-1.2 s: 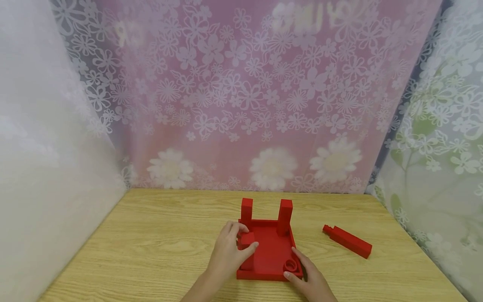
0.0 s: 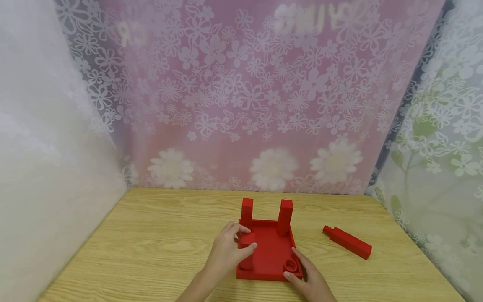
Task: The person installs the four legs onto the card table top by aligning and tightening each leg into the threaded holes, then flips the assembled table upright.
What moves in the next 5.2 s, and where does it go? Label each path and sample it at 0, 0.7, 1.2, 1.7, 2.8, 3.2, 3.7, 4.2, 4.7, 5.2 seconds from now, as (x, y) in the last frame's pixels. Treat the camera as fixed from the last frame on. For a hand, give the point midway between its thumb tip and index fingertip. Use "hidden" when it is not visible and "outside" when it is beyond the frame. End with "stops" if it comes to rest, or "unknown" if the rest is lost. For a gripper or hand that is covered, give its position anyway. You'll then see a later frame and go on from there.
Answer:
red table leg: (349, 242) (349, 242) (349, 242) (349, 242) (347, 239) (347, 240) (346, 236) (339, 237) (330, 238) (323, 246)
left hand: (258, 239) (250, 248) (247, 254) (246, 254) unknown
right hand: (291, 257) (291, 257) (297, 252) (322, 231) (352, 239) (353, 239) (351, 234) (343, 235) (335, 237) (327, 244)

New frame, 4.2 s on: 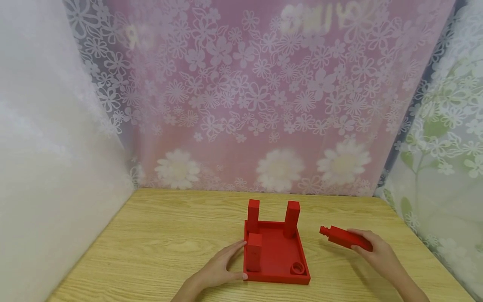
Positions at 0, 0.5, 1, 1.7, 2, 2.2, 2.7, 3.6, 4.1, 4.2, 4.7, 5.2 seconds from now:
red table leg: (348, 239) (339, 241) (332, 249) (324, 260) (322, 262) (321, 263) (320, 263) (307, 255) (304, 257) stops
right hand: (352, 238) (343, 239) (335, 247) (329, 258) (328, 259) (327, 260) (325, 260) (310, 244) (306, 245) (306, 244) (307, 237) (305, 237)

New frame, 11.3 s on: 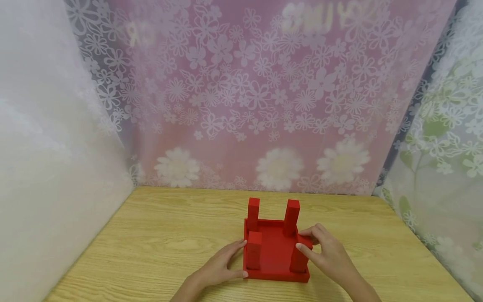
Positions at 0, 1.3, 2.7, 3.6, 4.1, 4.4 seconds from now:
red square table top: (275, 251) (275, 251) (276, 250) (278, 250) (276, 244) (276, 238)
red table leg: (254, 250) (254, 250) (254, 248) (254, 226) (252, 218) (251, 208)
red table leg: hidden (301, 254) (301, 251) (302, 227) (299, 220) (297, 210)

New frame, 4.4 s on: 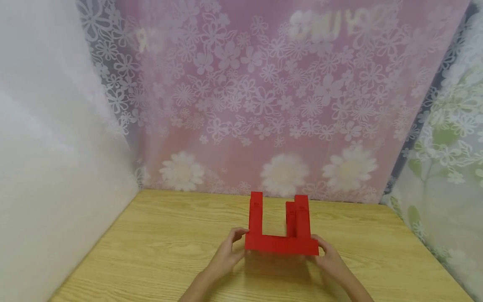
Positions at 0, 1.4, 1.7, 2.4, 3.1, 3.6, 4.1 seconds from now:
red square table top: (281, 246) (277, 233) (277, 233) (276, 230) (275, 229) (272, 231) (271, 234)
red table leg: (256, 214) (254, 192) (254, 190) hidden hidden hidden hidden
red table leg: (303, 217) (298, 196) (295, 194) hidden hidden hidden hidden
left hand: (255, 239) (251, 227) (251, 224) (248, 220) (248, 221) (245, 222) (244, 226)
right hand: (308, 245) (307, 236) (309, 233) (311, 230) (311, 223) (308, 224) (305, 228)

